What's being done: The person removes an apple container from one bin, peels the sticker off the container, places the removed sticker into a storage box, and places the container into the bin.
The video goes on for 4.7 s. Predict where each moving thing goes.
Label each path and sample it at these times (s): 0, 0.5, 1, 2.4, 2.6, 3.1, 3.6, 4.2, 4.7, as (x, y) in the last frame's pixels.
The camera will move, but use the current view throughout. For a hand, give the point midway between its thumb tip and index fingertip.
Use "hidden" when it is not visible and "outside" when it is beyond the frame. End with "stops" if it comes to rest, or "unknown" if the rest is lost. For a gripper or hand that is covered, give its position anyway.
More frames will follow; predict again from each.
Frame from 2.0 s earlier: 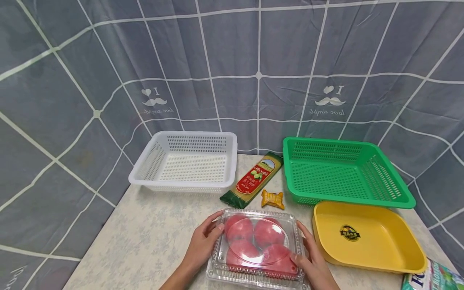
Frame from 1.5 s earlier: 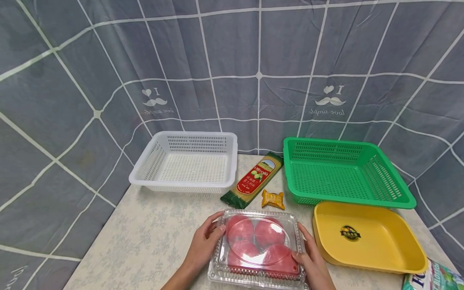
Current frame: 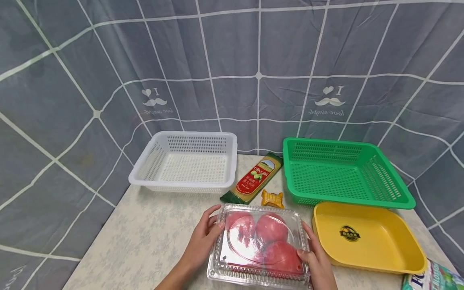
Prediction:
clear plastic container of red fruit: (259, 244) (262, 237) (264, 235) (266, 232) (265, 231) (262, 229) (255, 216) (251, 201) (246, 191)
left hand: (220, 214) (216, 205) (198, 187) (191, 185) stops
right hand: (299, 236) (305, 232) (307, 230) (307, 227) (307, 226) (304, 222) (297, 210) (292, 196) (286, 186)

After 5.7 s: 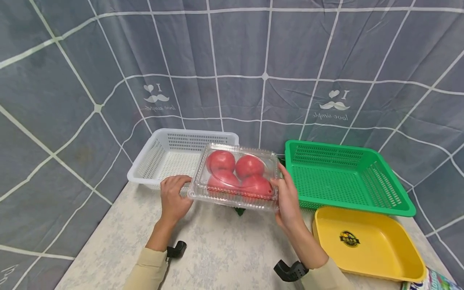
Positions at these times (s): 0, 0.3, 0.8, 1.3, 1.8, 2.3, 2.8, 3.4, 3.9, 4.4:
clear plastic container of red fruit: (236, 176) (231, 171) (225, 161) (221, 157) (212, 151) (207, 150) (198, 154) (195, 159) (193, 161) hidden
right hand: (274, 171) (268, 165) (259, 156) (254, 151) (243, 143) (237, 140) (224, 141) (218, 147) (216, 149) unknown

